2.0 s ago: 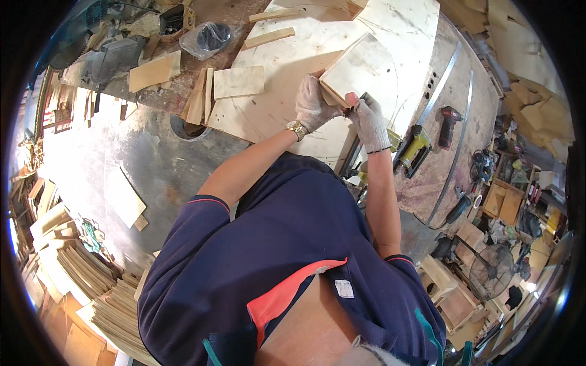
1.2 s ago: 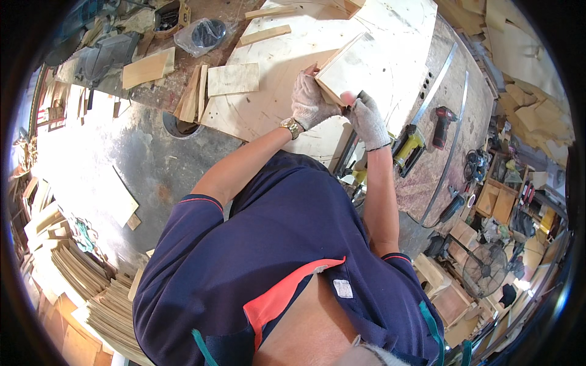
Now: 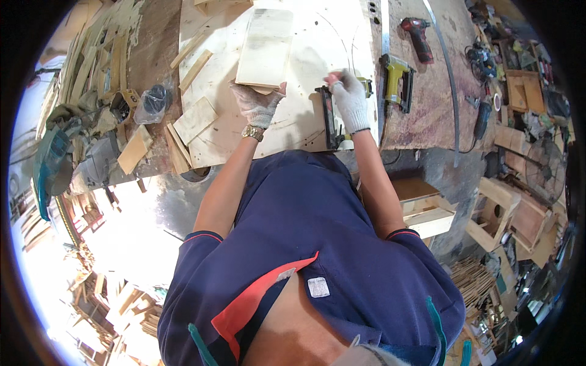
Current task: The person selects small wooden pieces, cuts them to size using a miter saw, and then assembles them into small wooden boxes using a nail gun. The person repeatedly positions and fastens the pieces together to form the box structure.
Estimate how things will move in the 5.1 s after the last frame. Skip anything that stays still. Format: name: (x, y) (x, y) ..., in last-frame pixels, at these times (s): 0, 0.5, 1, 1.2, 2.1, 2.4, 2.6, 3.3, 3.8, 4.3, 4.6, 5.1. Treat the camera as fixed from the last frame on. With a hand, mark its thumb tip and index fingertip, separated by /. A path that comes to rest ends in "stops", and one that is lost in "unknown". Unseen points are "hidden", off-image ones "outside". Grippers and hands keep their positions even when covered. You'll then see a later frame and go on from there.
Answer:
small open plywood box: (266, 49) (264, 54) (268, 53) (264, 53) (255, 53) (256, 48) (252, 48) (247, 60) (249, 98) (253, 121) (265, 76) (238, 70)
yellow Meite nail gun: (337, 114) (346, 103) (358, 101) (322, 100) (291, 97) (273, 95) (272, 94) (344, 76) (336, 105) (325, 131) stops
grooved rectangular plywood panel: (195, 120) (195, 120) (195, 120) (195, 120) (195, 120) (195, 120) (195, 120) (195, 120) (195, 120) (195, 120) (195, 120) (186, 111)
left hand: (287, 88)/(234, 76) (287, 88)/(232, 76) (300, 89)/(254, 68) (304, 91)/(258, 67) (306, 89)/(260, 69) (287, 81)/(266, 69) (275, 82)/(267, 69) (283, 96)/(253, 77) (230, 122)/(242, 111) (225, 97)/(231, 85) (206, 95)/(195, 88) (203, 123)/(188, 117)
right hand: (330, 76)/(328, 78) (350, 110)/(365, 104) (349, 115)/(362, 97) (319, 106)/(330, 92) (283, 103)/(298, 90) (269, 102)/(283, 91) (266, 103)/(281, 93) (350, 83)/(360, 68) (331, 121)/(340, 89) (302, 96)/(301, 74) (314, 73)/(325, 72) (283, 93)/(293, 70)

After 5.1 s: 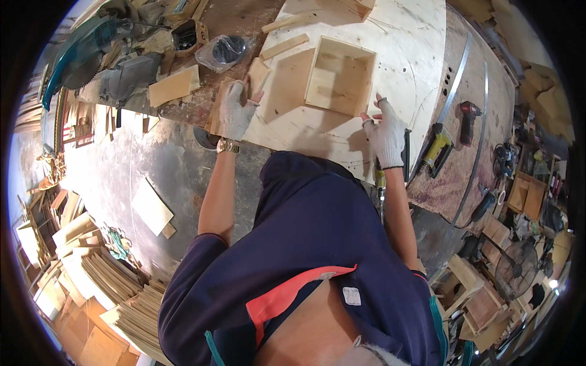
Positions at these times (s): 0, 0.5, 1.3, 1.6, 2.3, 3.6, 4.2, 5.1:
grooved rectangular plywood panel: (255, 78) (347, 114) (333, 126) (322, 135) (340, 136) (336, 151) (333, 162) (321, 103)
left hand: (267, 99)/(252, 84) (280, 78)/(318, 101) (298, 90)/(303, 101) (311, 100)/(315, 109) (301, 109)/(300, 117) (282, 111)/(282, 119) (303, 128)/(296, 133) (295, 105)/(300, 110)
right hand: (359, 115)/(375, 100) (369, 115)/(367, 124) (366, 113)/(358, 127) (354, 119)/(346, 129) (371, 117)/(361, 121) (365, 130)/(358, 131) (359, 136)/(352, 140) (364, 111)/(359, 124)

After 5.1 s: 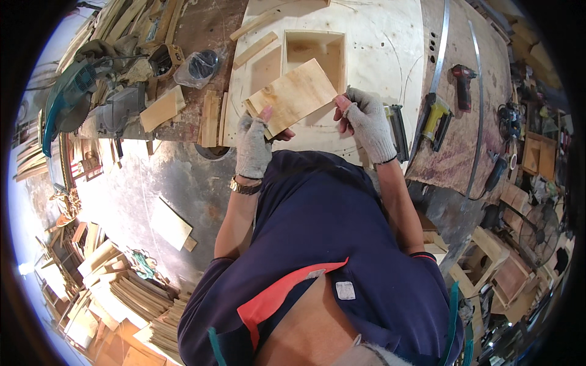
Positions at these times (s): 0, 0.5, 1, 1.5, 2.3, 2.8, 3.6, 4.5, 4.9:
small open plywood box: (318, 51) (318, 51) (318, 51) (318, 51) (318, 51) (318, 51) (315, 61) (314, 60) (310, 61)
grooved rectangular plywood panel: (291, 98) (283, 92) (314, 104) (316, 99) (322, 105) (316, 91) (312, 95) (321, 98) (314, 96)
left hand: (267, 106)/(275, 109) (258, 106)/(269, 108) (293, 120)/(293, 110) (287, 111)/(286, 97) (272, 103)/(279, 90) (274, 106)/(267, 85) (281, 104)/(288, 84) (324, 108)/(325, 88) (331, 104)/(329, 87)
right hand: (339, 96)/(338, 110) (301, 159)/(305, 147) (349, 96)/(348, 81) (348, 104)/(346, 93) (348, 103)/(341, 107) (346, 93)/(348, 85) (340, 98)/(337, 91) (337, 101)/(333, 90) (365, 101)/(364, 83)

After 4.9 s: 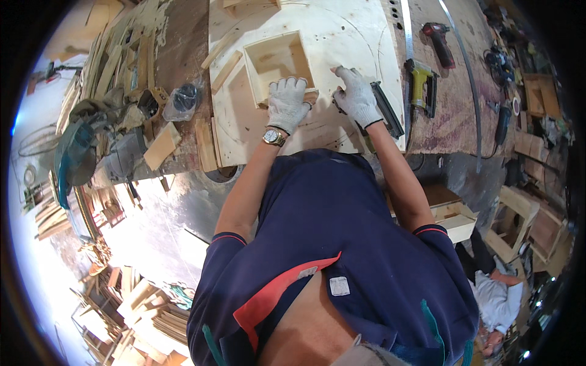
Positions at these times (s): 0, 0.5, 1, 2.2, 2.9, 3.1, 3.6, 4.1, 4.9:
yellow Meite nail gun: (381, 108) (368, 106) (364, 107) (356, 107) (353, 106) (351, 106) (348, 105) (346, 103) (343, 105)
grooved rectangular plywood panel: (291, 98) (282, 101) stops
left hand: (310, 100)/(303, 85) (310, 96)/(304, 92) (304, 97)/(299, 92) (292, 101)/(292, 93) (290, 101)/(291, 94) (296, 99)/(292, 95) (292, 101)/(291, 94) (291, 101)/(290, 94) (299, 101)/(291, 83)
right hand: (340, 88)/(334, 71) (345, 117)/(357, 97) (350, 128)/(365, 107) (357, 104)/(349, 103) (357, 104)/(350, 103) (355, 104)/(348, 103) (352, 103)/(344, 101) (353, 100)/(347, 104) (352, 101)/(345, 108)

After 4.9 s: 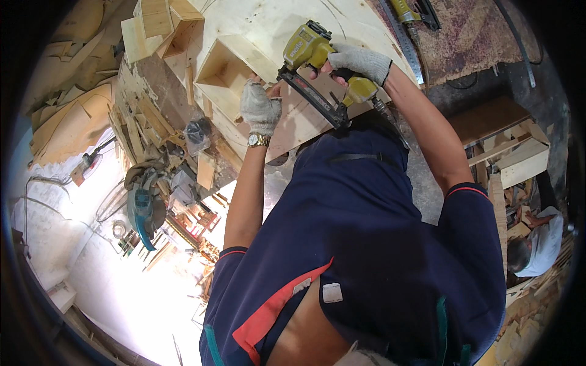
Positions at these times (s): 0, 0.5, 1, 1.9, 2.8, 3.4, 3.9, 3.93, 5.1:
small open plywood box: (233, 71) (233, 76) (237, 72) (229, 64) (223, 53) (237, 48) (225, 59) (226, 60) (236, 58)
yellow Meite nail gun: (319, 68) (337, 51) (357, 43) (357, 43) (357, 43) (346, 52) (291, 113) stops
grooved rectangular plywood panel: (259, 101) (263, 100) (259, 90) (260, 90) (260, 78) (264, 75) (255, 82) (256, 82) (260, 80)
left hand: (278, 86)/(258, 77) (293, 86)/(264, 76) (286, 106)/(265, 102) (280, 78)/(229, 97) (280, 67)/(235, 87) (283, 67)/(240, 82) (278, 66)/(229, 93) (279, 67)/(230, 91) (263, 67)/(246, 68)
right hand: (323, 60)/(322, 70) (336, 50)/(338, 51) (269, 65)/(281, 50) (252, 70)/(267, 73) (247, 59)/(260, 58) (352, 30)/(362, 17) (247, 73)/(264, 75) (248, 73)/(266, 74) (250, 69)/(263, 69)

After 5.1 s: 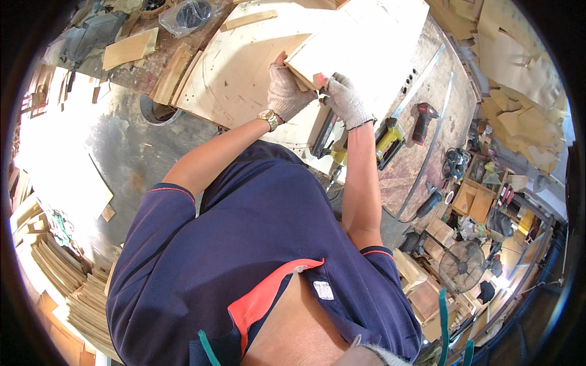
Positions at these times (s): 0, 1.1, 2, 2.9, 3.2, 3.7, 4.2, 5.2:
small open plywood box: (322, 55) (321, 50) (312, 57) (328, 46) (325, 44) (322, 46) (323, 47) (251, 110)
yellow Meite nail gun: (333, 139) (333, 139) (345, 130) (319, 80) (304, 77) (317, 81) (366, 130) (340, 145)
grooved rectangular plywood panel: (301, 78) (299, 75) (293, 78) (310, 80) (310, 78) (310, 80) (305, 68) (266, 78)
left hand: (318, 80)/(300, 58) (320, 85)/(290, 57) (314, 91)/(285, 56) (322, 83)/(296, 56) (310, 77)/(299, 60) (321, 85)/(298, 59) (317, 87)/(286, 47) (275, 83)/(267, 76)
right hand: (320, 73)/(317, 81) (318, 76)/(314, 78) (353, 137)/(370, 139) (336, 95)/(345, 84) (317, 89)/(326, 83) (325, 96)/(336, 85) (358, 132)/(374, 126) (336, 149)/(335, 148)

